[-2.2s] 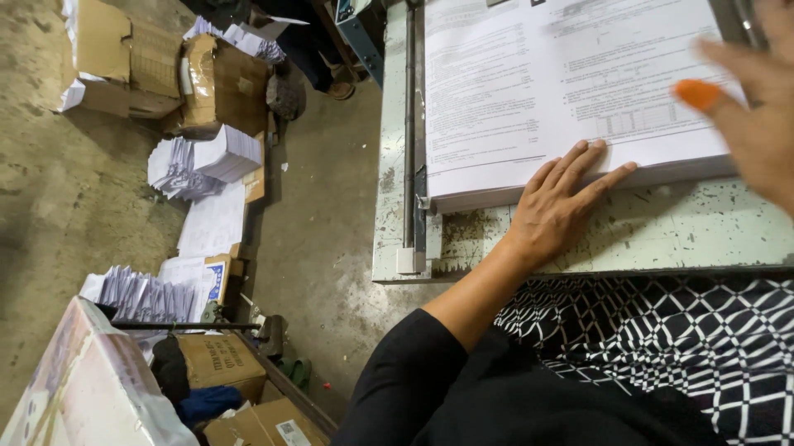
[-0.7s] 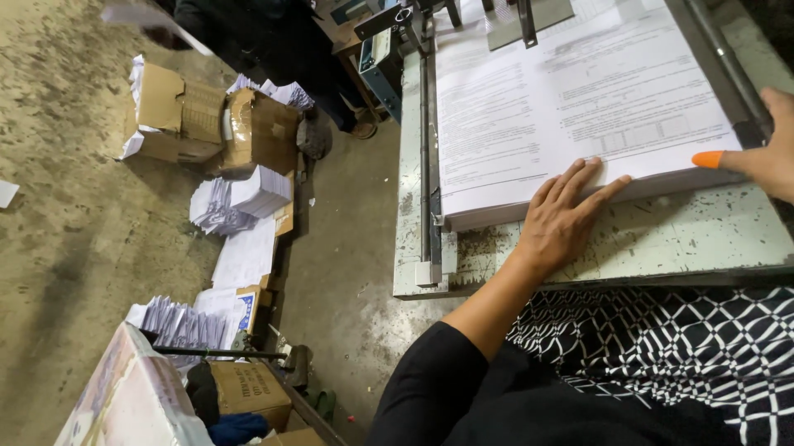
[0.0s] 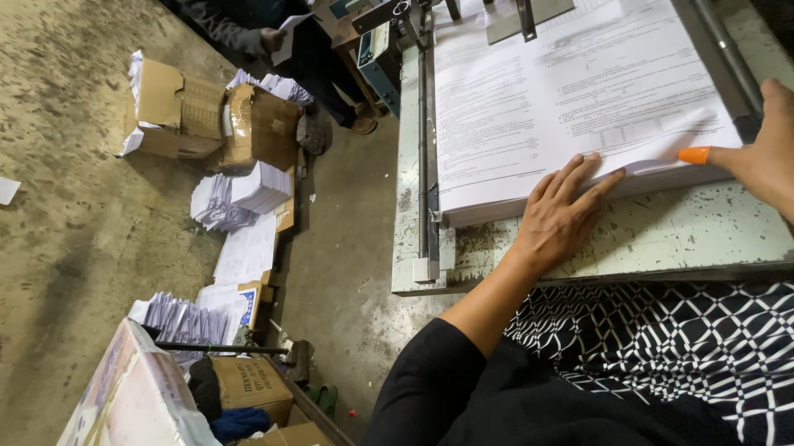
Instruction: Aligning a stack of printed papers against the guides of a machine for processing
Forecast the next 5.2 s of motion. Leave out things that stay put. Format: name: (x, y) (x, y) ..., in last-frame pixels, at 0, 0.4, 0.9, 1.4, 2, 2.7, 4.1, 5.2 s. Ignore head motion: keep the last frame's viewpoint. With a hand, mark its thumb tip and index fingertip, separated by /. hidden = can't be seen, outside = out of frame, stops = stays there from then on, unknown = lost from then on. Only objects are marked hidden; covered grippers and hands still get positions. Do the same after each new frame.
left hand: (597, 205)/(616, 174) (597, 205)/(616, 175) (601, 209)/(609, 169) (610, 216)/(620, 177) stops
right hand: (684, 152)/(766, 81) (687, 152)/(769, 80) (693, 148)/(740, 105) (694, 152)/(767, 84) (695, 150)/(761, 83) (686, 152)/(769, 84) (697, 154)/(763, 84) (684, 153)/(751, 97)

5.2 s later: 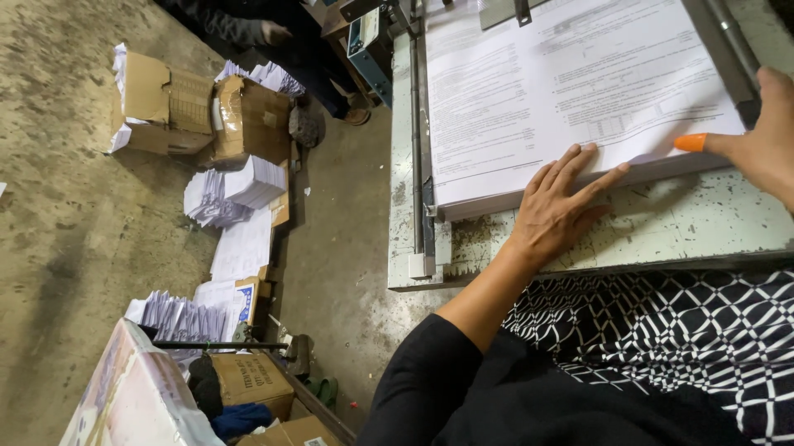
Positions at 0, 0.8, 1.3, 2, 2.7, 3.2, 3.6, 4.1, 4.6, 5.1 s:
left hand: (605, 207)/(618, 167) (608, 209)/(619, 167) (604, 209)/(613, 160) (612, 203)/(624, 156) (612, 204)/(626, 159) stops
right hand: (681, 139)/(749, 80) (683, 142)/(734, 94) (692, 146)/(766, 67) (699, 137)/(784, 59) (698, 132)/(780, 59) (687, 130)/(783, 62) (693, 130)/(784, 59) (698, 137)/(775, 70) (701, 137)/(780, 68) (688, 136)/(788, 63)

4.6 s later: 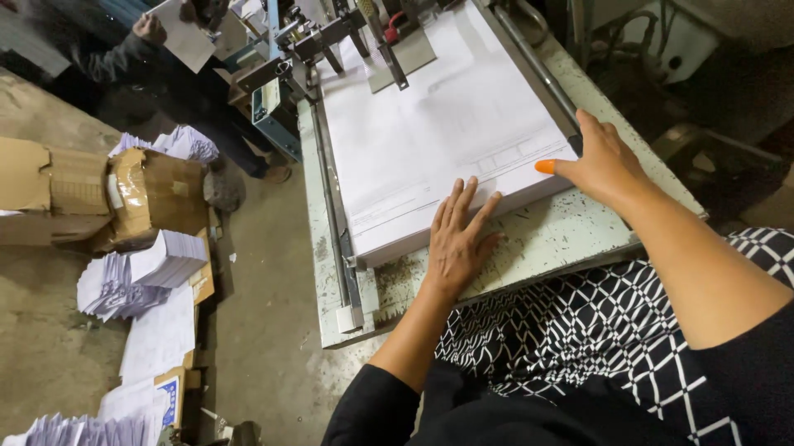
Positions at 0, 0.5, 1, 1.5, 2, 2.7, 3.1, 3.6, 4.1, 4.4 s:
left hand: (505, 232)/(500, 194) (502, 235)/(497, 197) (498, 234)/(502, 199) (491, 238)/(492, 197) (495, 239)/(500, 202) (480, 236)/(494, 199) (466, 232)/(486, 201) (467, 234)/(488, 203) (475, 231)/(490, 206) (477, 231)/(490, 206)
right hand: (546, 170)/(583, 113) (536, 170)/(586, 110) (535, 169)/(583, 110) (527, 171)/(572, 108) (350, 280)/(300, 263) (411, 290)/(395, 280) (542, 145)/(561, 92) (547, 179)/(570, 130) (546, 176)/(574, 137) (542, 176)/(573, 148)

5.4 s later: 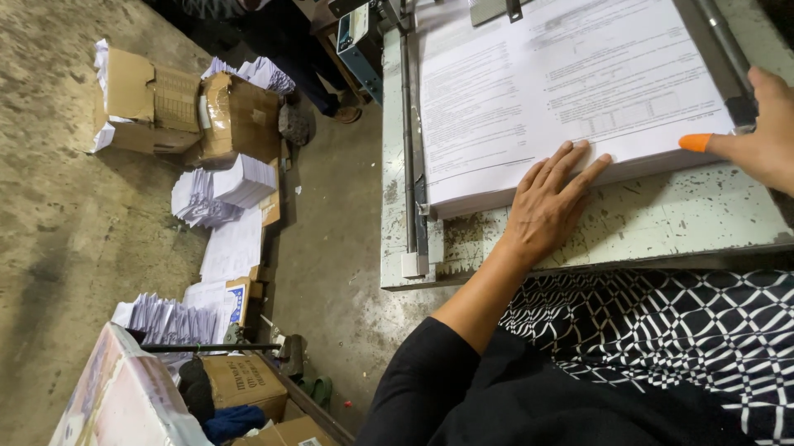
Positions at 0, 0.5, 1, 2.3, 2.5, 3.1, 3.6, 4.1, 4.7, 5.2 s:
left hand: (580, 190)/(603, 159) (586, 192)/(604, 161) (586, 192)/(609, 162) (599, 191)/(618, 153) stops
right hand: (688, 138)/(758, 67) (676, 138)/(731, 95) (687, 137)/(761, 67) (699, 130)/(774, 60) (690, 128)/(776, 60) (688, 126)/(777, 59) (685, 125)/(777, 59) (672, 126)/(773, 62) stops

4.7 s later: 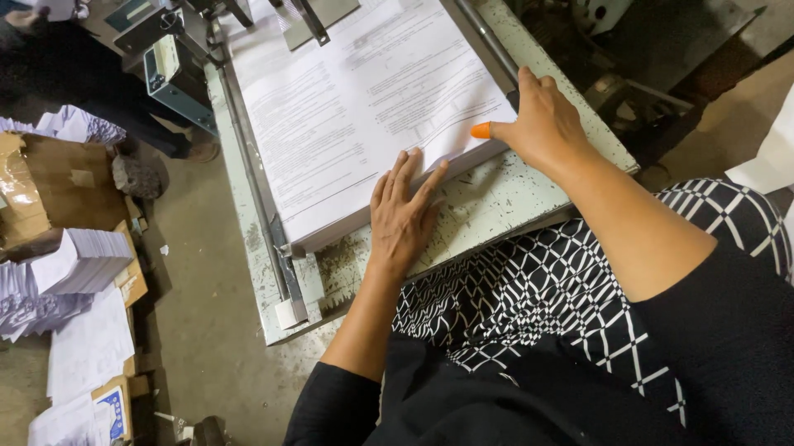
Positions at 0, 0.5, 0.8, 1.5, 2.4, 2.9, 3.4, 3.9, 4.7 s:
right hand: (474, 129)/(524, 67) (476, 130)/(525, 67) (470, 129)/(523, 77) (470, 128)/(523, 70) (474, 127)/(524, 68) (472, 129)/(523, 69) (474, 130)/(522, 69) (474, 128)/(522, 71) (478, 133)/(517, 82)

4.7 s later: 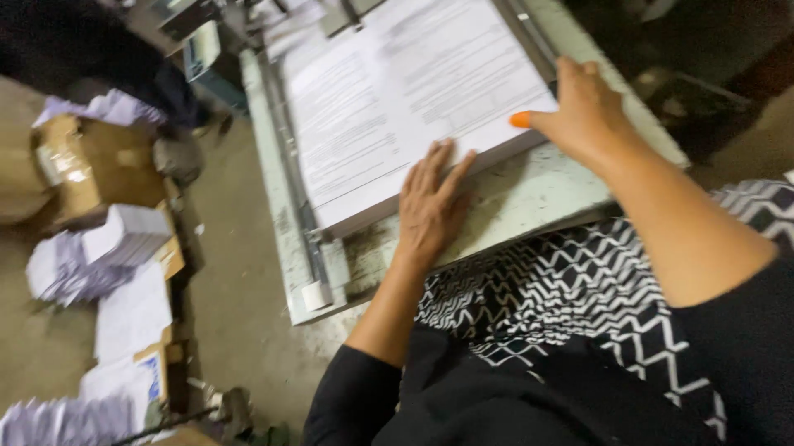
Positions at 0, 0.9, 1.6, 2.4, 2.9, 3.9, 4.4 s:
right hand: (514, 123)/(559, 71) (499, 117)/(568, 73) (499, 114)/(566, 71) (502, 117)/(564, 72) stops

